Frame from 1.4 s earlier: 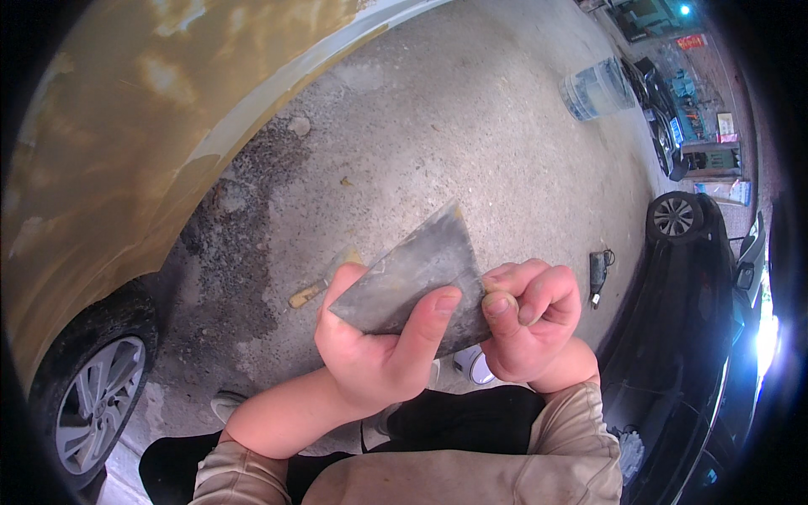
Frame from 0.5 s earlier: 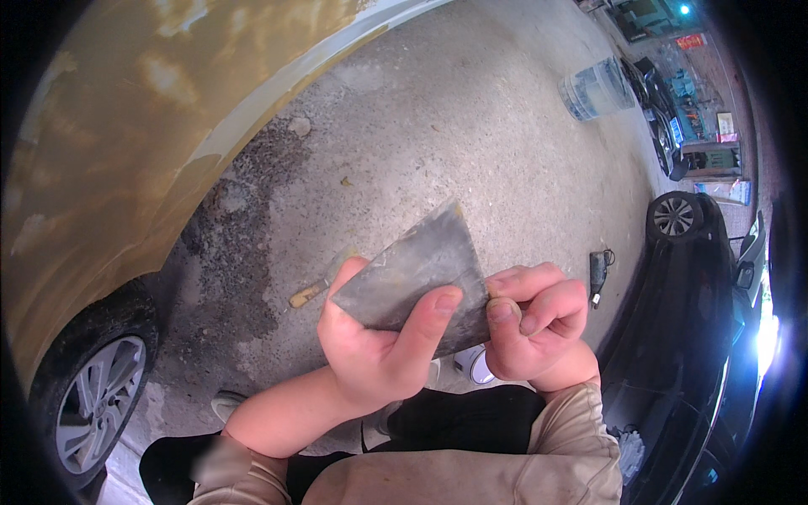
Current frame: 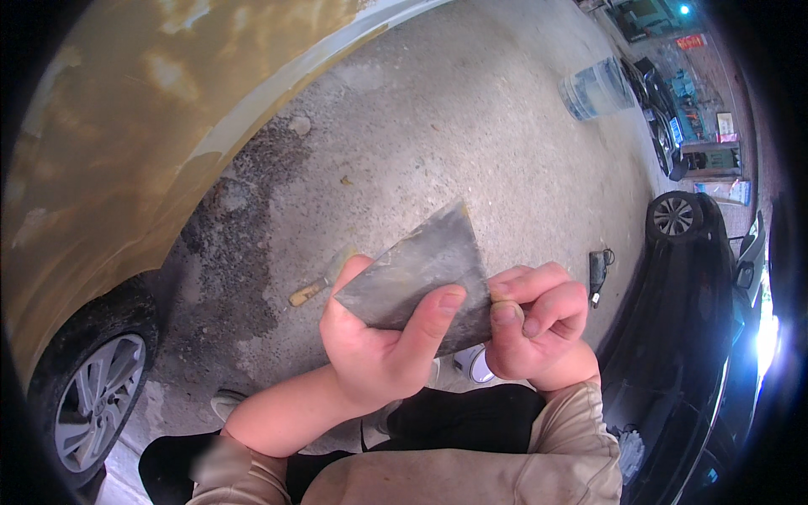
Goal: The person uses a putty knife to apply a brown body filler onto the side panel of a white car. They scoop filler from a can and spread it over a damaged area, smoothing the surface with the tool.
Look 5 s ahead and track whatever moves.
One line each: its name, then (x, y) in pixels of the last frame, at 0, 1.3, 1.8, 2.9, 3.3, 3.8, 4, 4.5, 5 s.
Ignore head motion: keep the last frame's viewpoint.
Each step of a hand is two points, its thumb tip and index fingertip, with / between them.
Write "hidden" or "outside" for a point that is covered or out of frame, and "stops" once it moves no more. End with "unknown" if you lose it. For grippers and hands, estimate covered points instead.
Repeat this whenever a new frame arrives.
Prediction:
gray rectangular metal scraper: (424, 283) (416, 281) (417, 283) (427, 279) (426, 279) (426, 277) (426, 277) (430, 276) (449, 291)
left hand: (457, 295)/(432, 282) (447, 295)/(413, 287) (449, 295)/(417, 288) (446, 283)/(430, 250) (448, 284)/(429, 250) (446, 281)/(433, 251) (445, 278)/(435, 251) (450, 274)/(443, 244) (449, 264)/(458, 250)
right hand: (486, 310)/(528, 315) (474, 299)/(514, 307) (471, 303)/(509, 315) (505, 300)/(552, 305) (505, 298)/(551, 298) (518, 274)/(539, 259) (525, 255)/(532, 224) (517, 273)/(534, 251) (503, 292)/(535, 283)

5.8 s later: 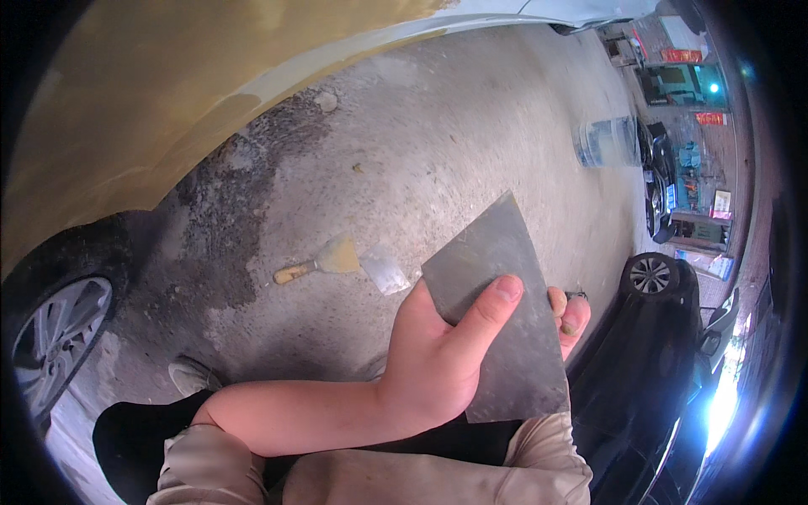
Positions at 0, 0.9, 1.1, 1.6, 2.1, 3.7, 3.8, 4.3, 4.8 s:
gray rectangular metal scraper: (502, 311) (500, 320) (497, 308) (496, 302) (480, 284) (470, 274) (470, 272) (465, 269) (463, 267)
left hand: (514, 275)/(537, 304) (521, 291)/(540, 306) (507, 280)/(512, 273) (502, 284)/(506, 261) (501, 280)/(492, 263) (499, 287)/(483, 271) (498, 285)/(482, 268) (494, 282)/(478, 266) (491, 284)/(466, 268)
right hand: (523, 316)/(552, 297) (523, 331)/(537, 315) (534, 321)/(540, 313) (599, 412)/(588, 350) (511, 371)/(559, 354) (523, 307)/(566, 324) (524, 307)/(567, 324) (516, 302)/(552, 325) (509, 302)/(547, 323)

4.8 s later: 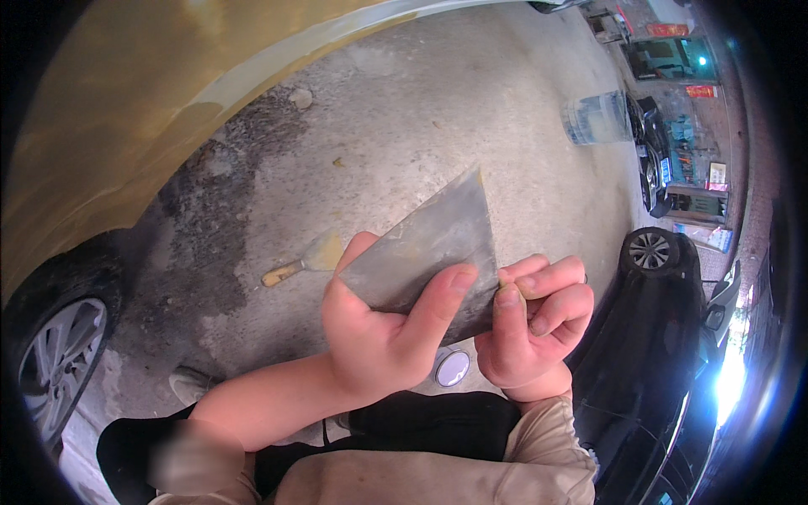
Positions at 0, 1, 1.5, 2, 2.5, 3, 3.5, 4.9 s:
gray rectangular metal scraper: (433, 261) (429, 253) (452, 269) (473, 300) (471, 305) (466, 302) (466, 302) (460, 287)
left hand: (466, 278)/(438, 263) (461, 265)/(441, 241) (466, 241)/(461, 227) (480, 248)/(513, 288) (476, 271)/(495, 291) (479, 274)/(477, 276) (486, 273)/(507, 305) (489, 313)/(456, 261)
right hand: (493, 294)/(535, 316) (487, 292)/(527, 301) (513, 372)/(507, 271) (517, 360)/(492, 261) (536, 334)/(469, 256) (540, 325)/(448, 284) (535, 331)/(440, 306) (502, 347)/(522, 338)

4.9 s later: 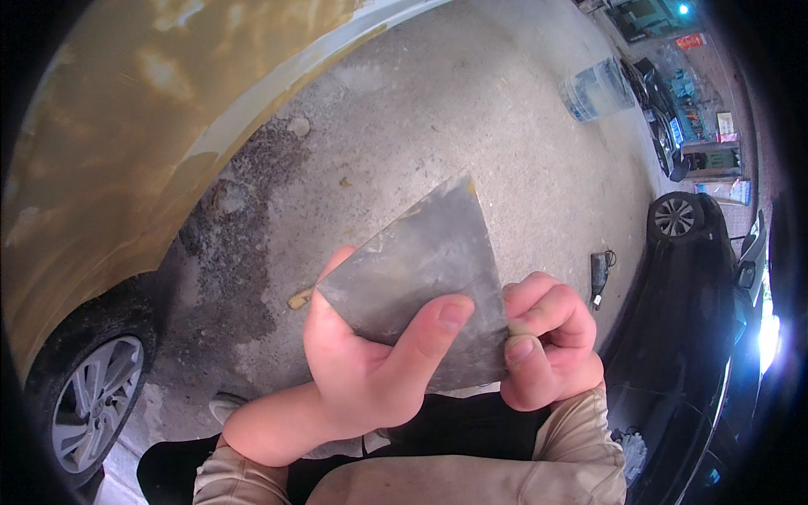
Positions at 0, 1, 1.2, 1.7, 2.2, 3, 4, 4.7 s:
gray rectangular metal scraper: (427, 288) (422, 278) (427, 278) (431, 270) (423, 272) (430, 270) (424, 265) hidden
left hand: (460, 310)/(421, 264) (455, 307)/(397, 279) (460, 306)/(405, 277) (465, 283)/(431, 239) (460, 278)/(430, 230) (461, 285)/(433, 226) (455, 281)/(421, 230) unknown
right hand: (497, 343)/(514, 332) (481, 338)/(503, 323) (480, 339)/(505, 322) (482, 334)/(504, 317) (487, 327)/(495, 313) (504, 322)/(497, 307) (491, 327)/(503, 315) (484, 328)/(498, 318)

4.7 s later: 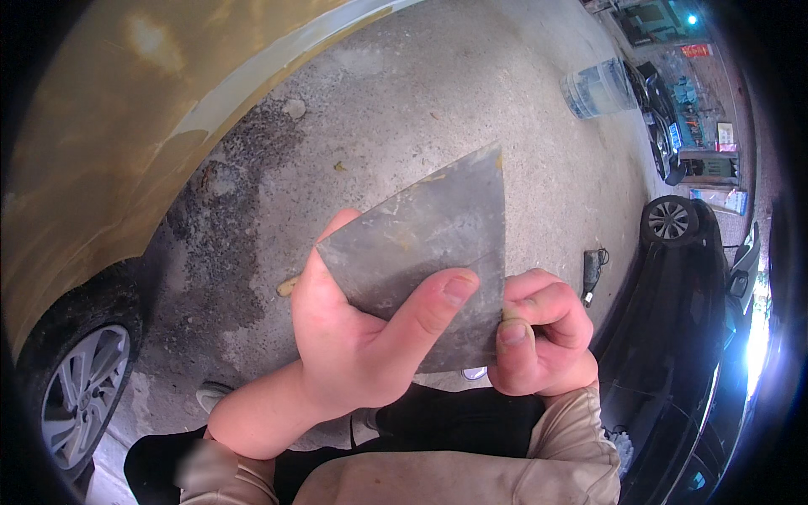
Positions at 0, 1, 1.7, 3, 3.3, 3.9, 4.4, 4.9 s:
gray rectangular metal scraper: hidden (429, 268) (436, 281) (432, 276) (435, 281) (397, 242) (391, 237) (398, 241)
right hand: (488, 326)/(505, 317) (515, 317)/(497, 311) (508, 338)/(502, 328) (512, 342)/(508, 331) (512, 346)/(506, 337) (494, 284)/(519, 279) (522, 223)/(482, 208) (597, 244)/(524, 285)

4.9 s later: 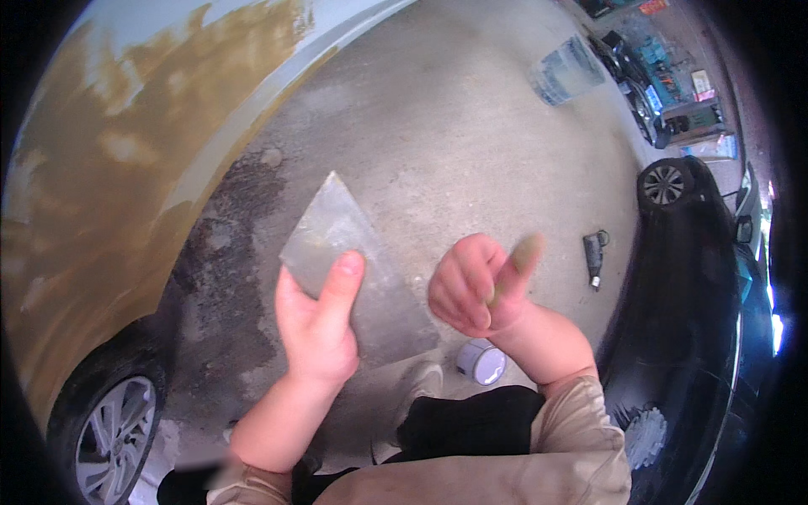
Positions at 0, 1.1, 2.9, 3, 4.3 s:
gray rectangular metal scraper: (355, 273) (433, 331) (428, 333) (428, 333) (438, 333)
left hand: (344, 258)/(333, 222) (454, 335)/(447, 301) (439, 318)/(450, 306) (438, 317)/(449, 303) (462, 337)/(453, 306)
right hand: (547, 238)/(477, 292) (421, 304)/(382, 300) (440, 365)/(392, 319) (438, 365)/(391, 320) (427, 350)/(408, 331)

